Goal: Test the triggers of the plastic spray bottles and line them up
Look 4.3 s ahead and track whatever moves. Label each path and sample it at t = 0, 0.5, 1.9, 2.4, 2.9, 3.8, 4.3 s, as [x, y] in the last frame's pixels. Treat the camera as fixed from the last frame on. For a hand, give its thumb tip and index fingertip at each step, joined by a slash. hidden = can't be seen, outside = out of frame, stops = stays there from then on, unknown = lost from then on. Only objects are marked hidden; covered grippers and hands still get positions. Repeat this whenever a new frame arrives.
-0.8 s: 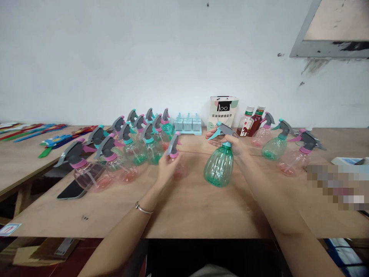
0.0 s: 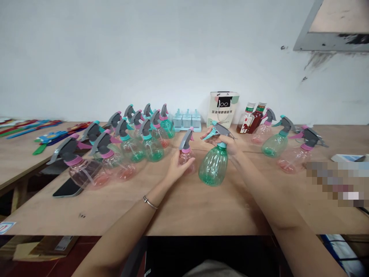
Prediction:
green spray bottle with teal collar: [214, 158] [214, 159] [242, 143] [242, 134] [248, 129] stops
pink spray bottle: [187, 155] [187, 155] [187, 155] [187, 154] [187, 155] [207, 158] [211, 160]
left hand: [193, 158]/[188, 148] [193, 158]/[189, 148] [193, 159]/[188, 148] [194, 159]/[188, 148] [194, 159]/[188, 150] [201, 168]/[192, 146] [160, 144]/[143, 136]
right hand: [216, 141]/[210, 133] [214, 138]/[209, 131] [241, 124]/[242, 128] [236, 141]/[249, 134] [244, 135]/[259, 129] [201, 143]/[200, 134] [212, 137]/[207, 130]

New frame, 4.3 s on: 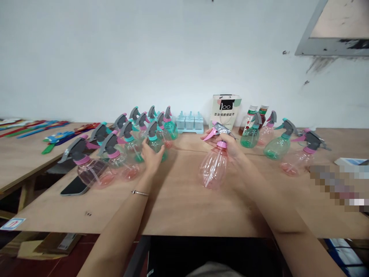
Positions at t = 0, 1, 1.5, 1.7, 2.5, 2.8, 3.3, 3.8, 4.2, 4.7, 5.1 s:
pink spray bottle: [214, 162] [214, 161] [217, 161] [216, 159] [251, 148] [262, 145] stops
green spray bottle with teal collar: [156, 143] [186, 154] [186, 154] [186, 154] [186, 154] [187, 155] [186, 155] [202, 157] [210, 160] [216, 162] [214, 161]
pink spray bottle: [165, 132] [165, 132] [165, 132] [165, 132] [165, 132] [165, 132] [165, 132] [165, 132] [162, 130] [174, 139] [185, 157]
left hand: [164, 145]/[147, 137] [193, 157]/[184, 145] [193, 157]/[185, 144] [193, 156]/[185, 144] [193, 157]/[184, 144] [193, 157]/[185, 144] [192, 158]/[185, 144] [209, 172]/[198, 151] [171, 135]/[157, 126] [176, 133]/[171, 131] [188, 152]/[186, 152]
right hand: [215, 139]/[210, 132] [219, 140]/[217, 136] stops

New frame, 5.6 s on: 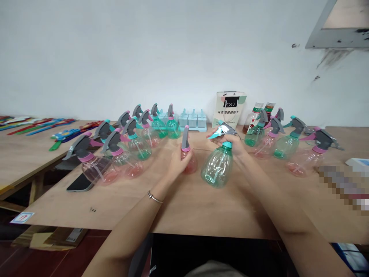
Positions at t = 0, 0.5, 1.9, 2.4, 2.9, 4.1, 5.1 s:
green spray bottle with teal collar: [219, 160] [217, 162] hidden [284, 157] stops
pink spray bottle: [188, 155] [188, 155] [188, 155] [188, 155] [189, 155] [208, 160] [210, 161]
green spray bottle with pink collar: [173, 125] [173, 125] [173, 125] [173, 125] [173, 125] hidden [183, 153]

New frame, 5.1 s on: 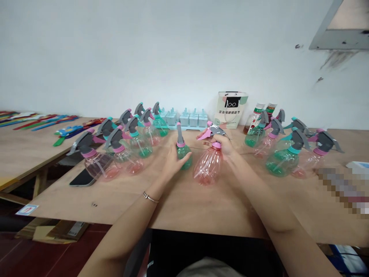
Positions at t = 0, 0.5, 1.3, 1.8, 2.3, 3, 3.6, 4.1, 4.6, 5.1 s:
pink spray bottle: [209, 160] [209, 159] [211, 155] [226, 145] [232, 137] [240, 131] [234, 130] stops
green spray bottle with pink collar: [183, 152] [183, 151] [183, 150] [184, 151] [184, 152] [184, 152] [198, 157] [201, 158] [209, 153] [211, 157]
pink spray bottle: [126, 157] [126, 157] [126, 157] [126, 157] [126, 157] [126, 157] [126, 157] [126, 157] [162, 151] [177, 152]
left hand: [189, 152]/[182, 143] [190, 153]/[182, 142] [190, 154]/[183, 143] [190, 154]/[183, 143] [190, 154]/[183, 145] [191, 155]/[184, 143] [203, 166]/[198, 147] [120, 139]/[89, 138] [166, 145]/[162, 144] [185, 153]/[178, 145]
right hand: [209, 138]/[207, 134] [211, 142]/[208, 136] [215, 138]/[214, 134] [226, 128]/[226, 128] [225, 139]/[237, 130] [231, 138]/[248, 131] [190, 148]/[195, 128] [195, 149]/[190, 138] [206, 133]/[203, 127] [212, 134]/[210, 130]

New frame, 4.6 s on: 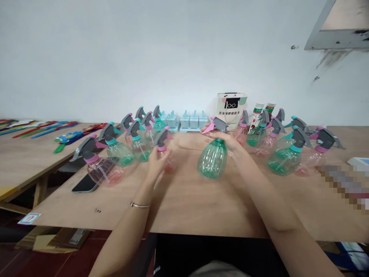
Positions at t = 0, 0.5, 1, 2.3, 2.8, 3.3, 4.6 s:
green spray bottle with pink collar: [213, 155] [215, 158] [215, 158] [218, 154] [248, 145] stops
pink spray bottle: [165, 154] [180, 154] [180, 153] [181, 154] [181, 154] [181, 154] [207, 160]
left hand: [169, 148]/[165, 147] [188, 155]/[181, 147] [187, 155]/[181, 147] [188, 155]/[181, 146] [187, 155]/[181, 145] [188, 155]/[181, 146] [149, 145]/[129, 139]
right hand: [208, 134]/[206, 128] [215, 135]/[213, 132] [216, 137]/[212, 131] [218, 132]/[216, 130] [253, 123]/[252, 129] [250, 126]/[263, 119] [205, 140]/[197, 131]

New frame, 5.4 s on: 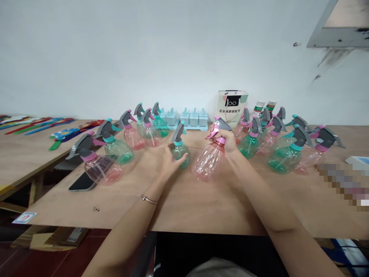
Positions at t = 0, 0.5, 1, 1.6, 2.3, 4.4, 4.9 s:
pink spray bottle: [209, 157] [208, 158] [207, 156] [210, 158] [262, 160] [267, 157] [267, 157]
green spray bottle with teal collar: [180, 150] [181, 150] [181, 149] [181, 149] [181, 150] [201, 162] [202, 158]
pink spray bottle: [151, 132] [151, 132] [151, 132] [151, 132] [151, 132] hidden [172, 153]
right hand: [213, 133]/[207, 130] [210, 139]/[204, 133] [210, 137]/[208, 134] [211, 138]/[208, 136] [267, 138]/[265, 139] [202, 139]/[196, 131] [209, 136]/[206, 131]

